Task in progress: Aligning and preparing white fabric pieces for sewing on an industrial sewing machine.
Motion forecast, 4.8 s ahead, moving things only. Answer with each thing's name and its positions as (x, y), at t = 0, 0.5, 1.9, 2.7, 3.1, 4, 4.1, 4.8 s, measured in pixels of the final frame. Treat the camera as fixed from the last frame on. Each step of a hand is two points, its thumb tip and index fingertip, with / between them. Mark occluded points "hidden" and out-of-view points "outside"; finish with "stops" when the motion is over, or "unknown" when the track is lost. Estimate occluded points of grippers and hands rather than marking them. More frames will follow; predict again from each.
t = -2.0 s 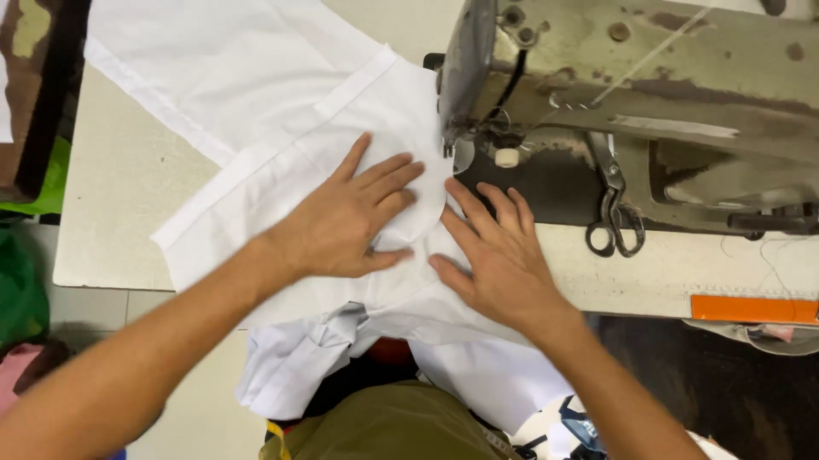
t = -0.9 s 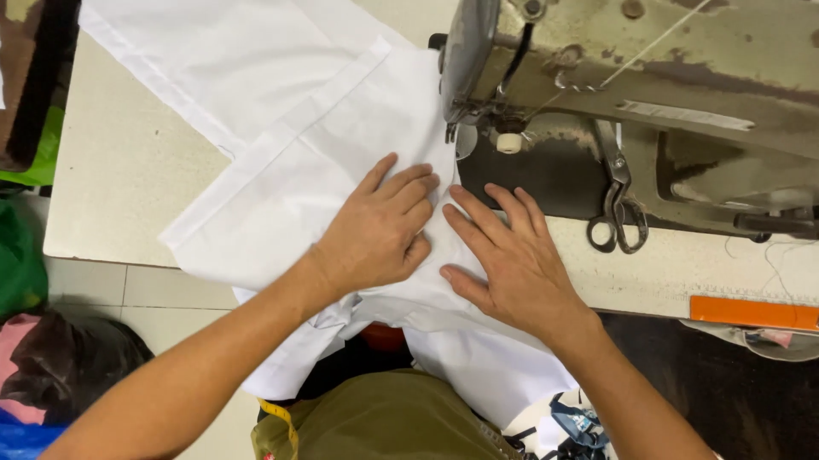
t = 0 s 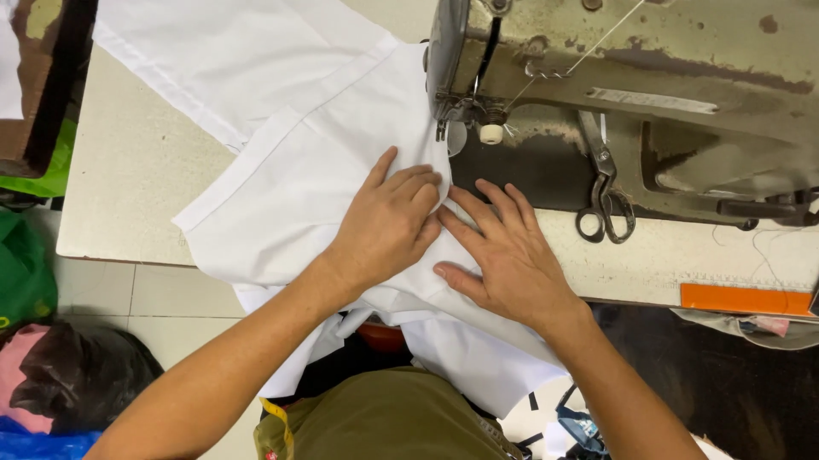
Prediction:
white fabric garment: (339, 179) (334, 171) (345, 157) (333, 181) (316, 191) (344, 188) (342, 187) (343, 176)
left hand: (431, 211)/(434, 198) (419, 198)/(414, 198) (425, 191)/(411, 197) (318, 199)/(275, 146) (292, 157)/(269, 81) (414, 177)/(409, 181) (424, 184)/(415, 192) (428, 185)/(412, 180)
right hand: (436, 267)/(440, 212) (416, 253)/(428, 200) (417, 266)/(430, 207) (446, 319)/(446, 322) (415, 358)/(427, 332) (418, 274)/(433, 211) (417, 274)/(432, 211) (411, 262)/(433, 199)

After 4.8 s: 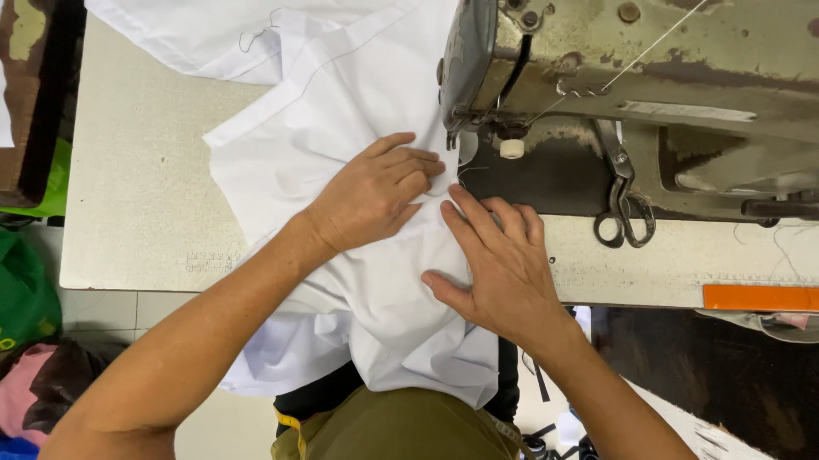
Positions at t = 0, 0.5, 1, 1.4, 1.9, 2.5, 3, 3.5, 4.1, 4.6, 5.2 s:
white fabric garment: (352, 192) (356, 194) (352, 190) (356, 192) (358, 193) (353, 195) (344, 218) (294, 180) (265, 205) (282, 195) (279, 192)
left hand: (441, 197)/(423, 192) (437, 194)/(434, 189) (443, 187)/(431, 188) (448, 192)/(442, 190) (446, 182)/(433, 184) (455, 197)/(445, 190) (281, 231)/(226, 189) (269, 107)/(240, 16) (385, 173)/(396, 178) (444, 199)/(450, 187) (437, 209)/(439, 198)
right hand: (426, 276)/(445, 209) (425, 274)/(446, 207) (426, 269)/(443, 201) (422, 267)/(443, 203) (422, 269)/(439, 200) (413, 259)/(440, 202) (476, 317)/(474, 291) (395, 380)/(403, 385) (416, 284)/(427, 234) (413, 284)/(434, 220) (417, 283)/(433, 221)

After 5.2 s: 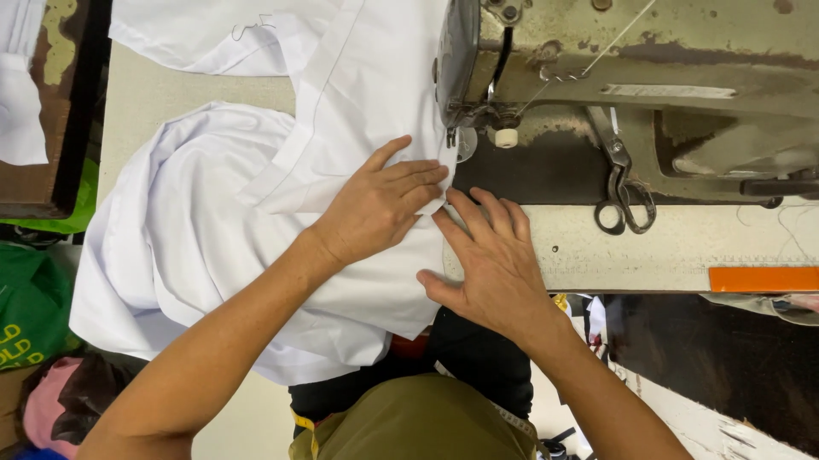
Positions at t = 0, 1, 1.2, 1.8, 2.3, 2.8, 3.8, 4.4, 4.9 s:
left hand: (438, 203)/(441, 193) (444, 196)/(449, 183) (448, 190)/(447, 181) (447, 197)/(440, 196) (447, 184)/(443, 184) (440, 197)/(433, 195) (448, 185)/(439, 179) (461, 186)/(449, 185) (420, 191)/(419, 159)
right hand: (422, 275)/(436, 215) (433, 262)/(439, 208) (438, 255)/(442, 202) (438, 275)/(435, 223) (437, 264)/(436, 212) (444, 274)/(447, 218) (447, 260)/(445, 204) (448, 256)/(448, 205) (436, 244)/(462, 196)

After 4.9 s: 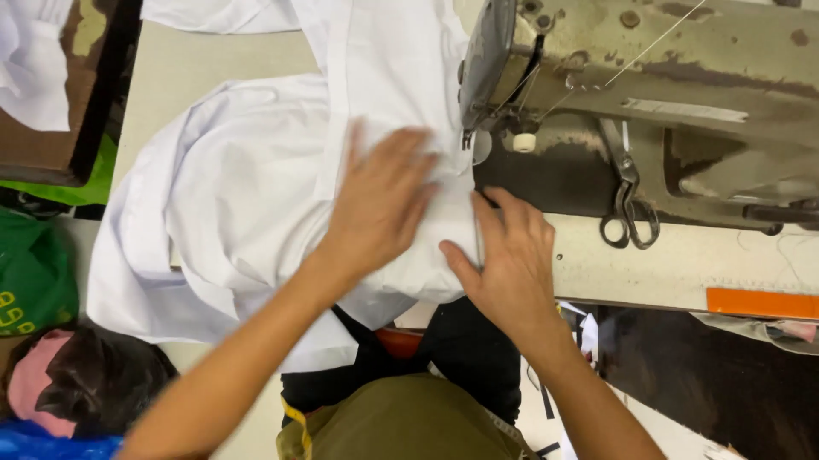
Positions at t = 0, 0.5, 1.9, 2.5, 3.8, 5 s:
white fabric garment: (301, 179) (302, 173) (288, 165) (294, 155) (295, 150) (299, 147)
left hand: (435, 189)/(437, 158) (287, 140)/(264, 86) (434, 252)/(468, 178) (436, 194)/(452, 200) (462, 201)/(462, 197) (472, 206)/(470, 197)
right hand: (445, 243)/(474, 199) (462, 231)/(463, 184) (447, 214)/(448, 243) (459, 248)/(459, 218) (465, 248)/(470, 218) (470, 246)/(469, 213)

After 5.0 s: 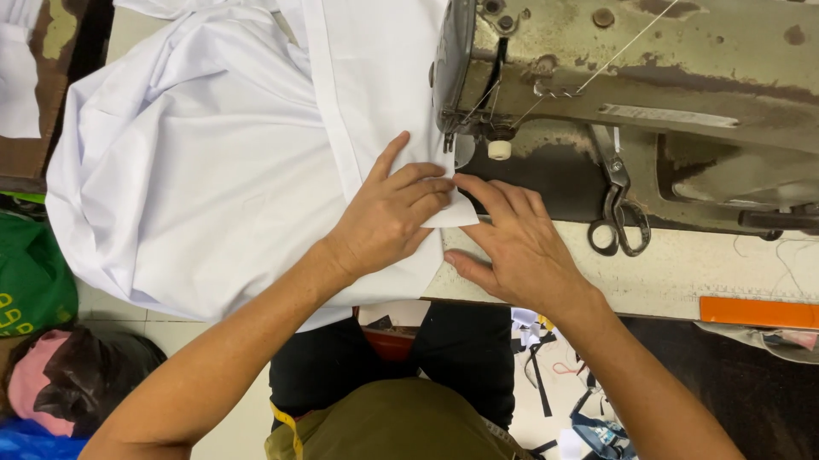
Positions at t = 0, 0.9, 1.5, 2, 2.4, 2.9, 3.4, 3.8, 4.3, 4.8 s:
white fabric garment: (269, 153) (260, 148) (257, 99) (269, 117) (262, 121) stops
left hand: (452, 212)/(450, 202) (378, 199)/(375, 142) (307, 44)/outside (440, 205)/(443, 199) (450, 204)/(448, 197) (447, 197)/(447, 189) (443, 198)/(439, 194) (442, 194)/(439, 188) (446, 195)/(444, 188) (424, 213)/(440, 190)
right hand: (451, 254)/(451, 219) (442, 249)/(459, 214) (434, 246)/(451, 203) (455, 252)/(458, 205) (452, 250)/(458, 209) (446, 244)/(451, 201) (443, 245)/(449, 205) (444, 242)/(454, 201) (442, 243)/(451, 206) (445, 243)/(445, 201)

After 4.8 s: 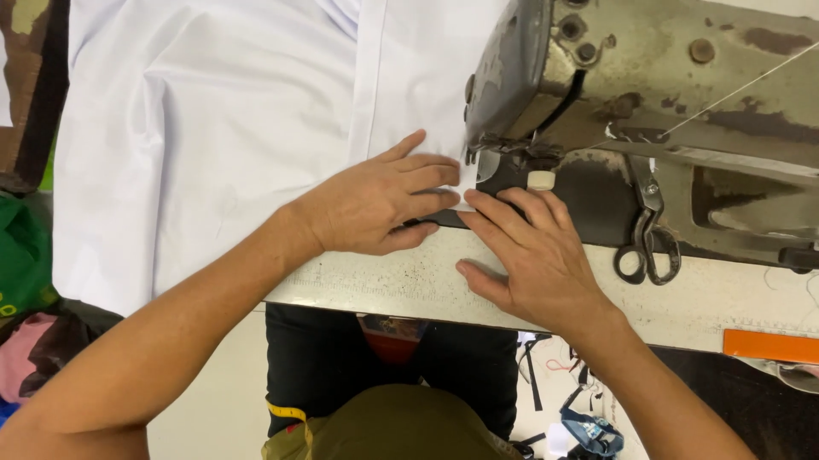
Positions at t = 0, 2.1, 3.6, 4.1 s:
white fabric garment: (262, 128) (240, 81) (192, 137) (250, 216)
black metal scissors: (648, 217) (648, 217) (616, 266) (578, 323)
left hand: (438, 230)/(456, 205) (424, 156)/(445, 84) (226, 138)/(209, 130) (355, 297)/(362, 270)
right hand: (459, 264)/(461, 218) (812, 279)/outside (591, 310)/(622, 257) (351, 281)/(355, 224)

